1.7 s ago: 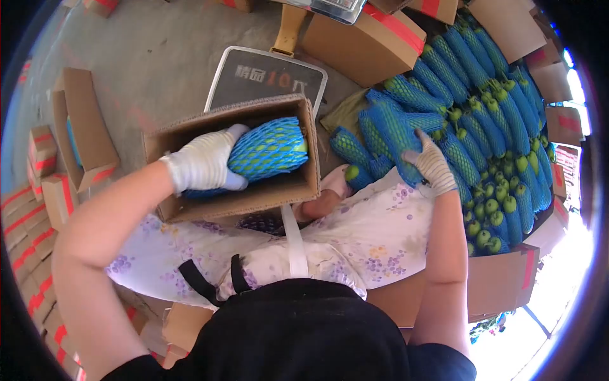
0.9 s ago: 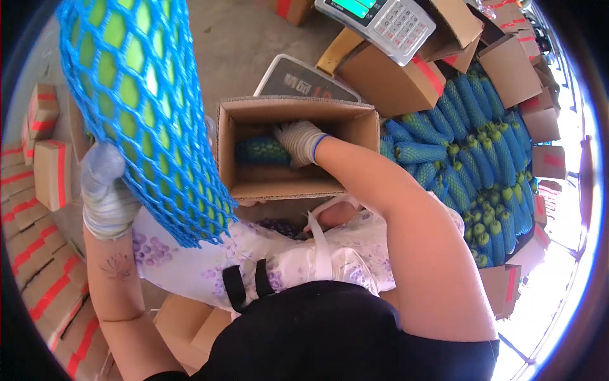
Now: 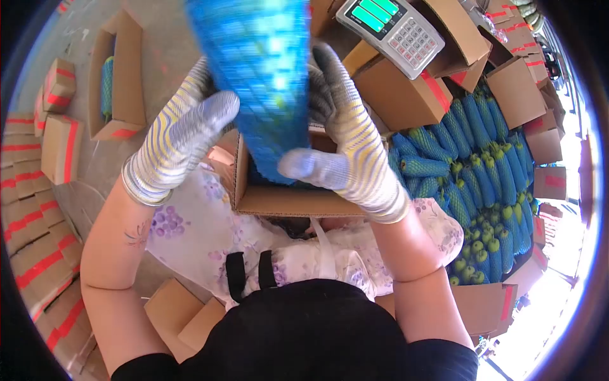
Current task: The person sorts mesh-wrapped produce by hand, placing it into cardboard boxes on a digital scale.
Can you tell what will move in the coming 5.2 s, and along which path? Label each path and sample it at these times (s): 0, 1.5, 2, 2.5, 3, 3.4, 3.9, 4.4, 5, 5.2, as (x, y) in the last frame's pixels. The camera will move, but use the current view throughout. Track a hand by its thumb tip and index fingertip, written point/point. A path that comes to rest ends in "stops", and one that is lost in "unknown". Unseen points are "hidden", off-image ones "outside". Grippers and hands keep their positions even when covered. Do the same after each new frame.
open cardboard box: (285, 181) (322, 155) (325, 142) (333, 139) (331, 136) (344, 137) (339, 144) (311, 144) (338, 133) (341, 128)
green gourd in blue mesh: (405, 178) (405, 178) (405, 178) (405, 178) (405, 178) (405, 178) (402, 182) (352, 124) (361, 127) (361, 127)
green gourd in blue mesh: (259, 76) (325, 130) stops
green gourd in blue mesh: (423, 167) (423, 167) (423, 168) (486, 143) (309, 150) (326, 149) stops
left hand: (221, 87)/(245, 51) (270, 126)/(256, 124) (274, 110)/(281, 87) (263, 112)/(274, 80) (257, 123)/(263, 105) (275, 123)/(287, 94) (296, 116)/(311, 88) (267, 107)/(276, 86) (260, 111)/(263, 88) (317, 131)/(312, 115)
right hand: (288, 158)/(308, 63) (425, 152)/(431, 140) (409, 180)/(410, 155) (506, 174)/(505, 126) (282, 148)/(298, 117) (427, 111)/(410, 101) (395, 185)/(402, 176) (362, 185)/(389, 112) (393, 165)/(404, 140) (394, 160)/(405, 149)

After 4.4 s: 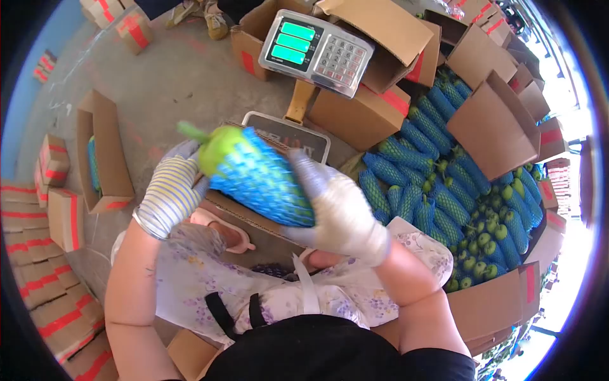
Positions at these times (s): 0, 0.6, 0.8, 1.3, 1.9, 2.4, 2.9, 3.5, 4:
open cardboard box: (252, 195) (273, 180) (281, 173) (281, 177) (288, 181) (279, 181) stops
green gourd in blue mesh: (259, 176) (280, 172) (280, 172) (297, 175) (292, 177) (146, 155) (165, 161) (140, 136) (157, 91)
green gourd in blue mesh: (272, 195) (272, 195) (272, 195) (272, 195) (272, 195) (262, 189) (308, 168) (443, 233) (426, 235)
small cardboard box with red tape: (495, 126) (495, 126) (495, 126) (495, 126) (495, 126) (495, 126) (495, 126) (495, 126) (513, 171)
left hand: (204, 174)/(208, 154) (195, 180)/(194, 160) (246, 186)/(240, 172) (277, 179)/(276, 156) (240, 189)/(268, 151) (105, 208)/(166, 160) (124, 193)/(157, 173) (98, 183)/(150, 118) (124, 107)/(153, 92)
right hand: (296, 225)/(301, 151) (333, 196)/(337, 168) (337, 190)/(349, 174) (332, 202)/(360, 173) (333, 203)/(359, 175) (293, 202)/(275, 178) (355, 189)/(327, 164) (443, 246)/(446, 225) (480, 191)/(482, 179)

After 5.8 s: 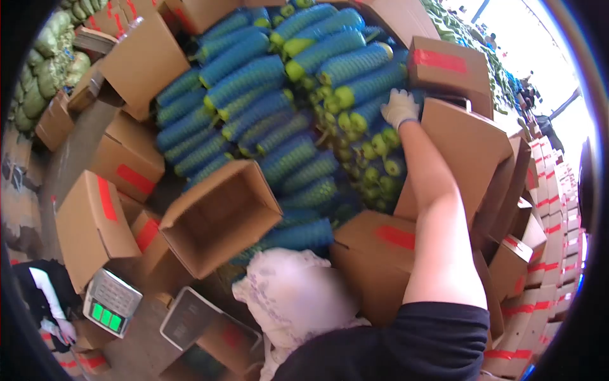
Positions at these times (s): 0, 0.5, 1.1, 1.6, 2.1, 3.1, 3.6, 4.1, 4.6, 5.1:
green gourd in blue mesh: hidden hidden hidden outside outside outside (214, 334) (208, 337) stops
green gourd in blue mesh: (379, 108) (386, 114) (400, 127) outside (207, 368) (220, 365) stops

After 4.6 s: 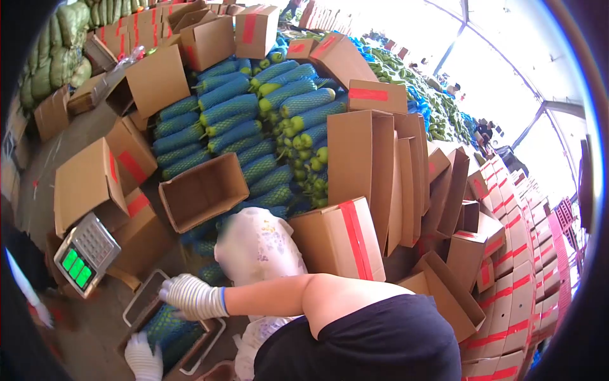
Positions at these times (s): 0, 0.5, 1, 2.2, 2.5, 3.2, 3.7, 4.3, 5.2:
open cardboard box: (171, 335) (167, 341) (163, 339) (163, 335) (168, 335) (161, 338) (163, 339) (147, 363) outside
green gourd in blue mesh: (169, 324) (169, 324) (169, 321) (162, 326) (161, 327) (161, 327) (161, 327) (136, 361) outside
green gourd in blue mesh: (181, 345) (181, 345) (181, 345) (181, 345) (181, 345) (181, 345) (181, 345) (151, 370) outside
left hand: (159, 350)/(146, 335) (172, 368)/(165, 364) (165, 370)/(166, 368) (171, 364)/(165, 361) (166, 367)/(166, 369) (144, 360)/(138, 353) (127, 358)/(116, 355) outside outside
right hand: (178, 315)/(170, 298) (153, 350)/(140, 339) (167, 349)/(143, 331) (169, 347)/(139, 329) (161, 325)/(151, 314) (170, 341)/(157, 329) (170, 321)/(159, 305) (136, 337)/(140, 329) (186, 309)/(178, 300)

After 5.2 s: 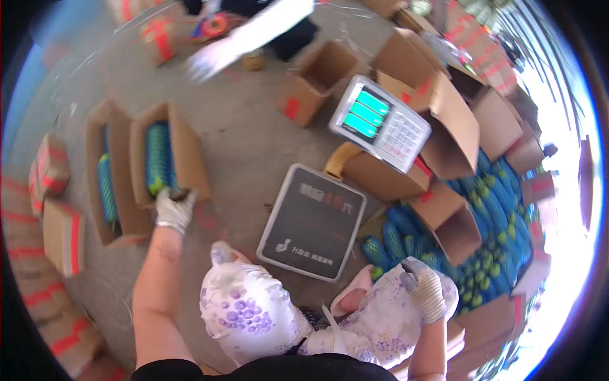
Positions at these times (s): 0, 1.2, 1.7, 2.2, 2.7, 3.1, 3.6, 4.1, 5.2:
open cardboard box: (169, 154) (226, 53) (226, 53) (226, 53) hidden hidden hidden hidden hidden
open cardboard box: (447, 124) (538, 172) (352, 246) stops
cardboard box with red tape: (445, 342) (445, 342) (445, 342) (445, 342) (426, 355) outside (394, 370) stops
green gourd in blue mesh: hidden hidden hidden hidden hidden hidden hidden (409, 298) (446, 324)
left hand: (166, 186)/(175, 184) (318, 317)/(312, 292) (305, 324)/(301, 309) (312, 315)/(312, 294) (321, 306)/(331, 286) (325, 329)/(344, 306) (307, 312)/(323, 292) (314, 294)/(319, 275) (446, 355)/(450, 313)
right hand: (405, 277)/(405, 263) (546, 190)/(546, 179) (318, 283)/(319, 276) (466, 287)/(473, 278) (430, 314)/(436, 312) (419, 377)/(428, 368) (413, 324)/(410, 324) (414, 310)/(417, 305) (449, 361)/(441, 330)

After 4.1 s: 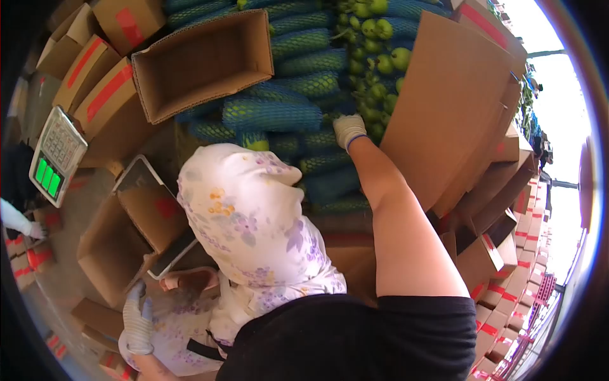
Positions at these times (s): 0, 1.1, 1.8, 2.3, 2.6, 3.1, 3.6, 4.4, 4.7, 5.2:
open cardboard box: (131, 238) (131, 238) (131, 238) (131, 238) (131, 238) (131, 238) (131, 238) (131, 238) (131, 238) (130, 256)
green gourd in blue mesh: (319, 141) (278, 217) (126, 253) hidden hidden hidden (141, 266) stops
green gourd in blue mesh: hidden hidden (310, 88) (310, 88) (310, 88) (310, 88) (312, 76) (72, 266) (75, 272) (131, 254)
left hand: (147, 302)/(141, 284) (250, 340)/(214, 226) (137, 283)/(114, 236) (175, 264)/(173, 239) (174, 258)/(172, 238) (165, 256)/(162, 241) (136, 280)/(121, 256) (138, 336)/(115, 239) (98, 302)/(64, 256) (145, 269)/(126, 233)
right hand: (339, 145)/(341, 134) (346, 301)/(304, 215) (322, 139)/(323, 118) (280, 138)/(281, 103) (326, 73)/(336, 50) (320, 74)/(337, 55) (323, 92)/(333, 70) (253, 308)/(214, 173) (165, 319)/(126, 270) (177, 281)/(148, 264)

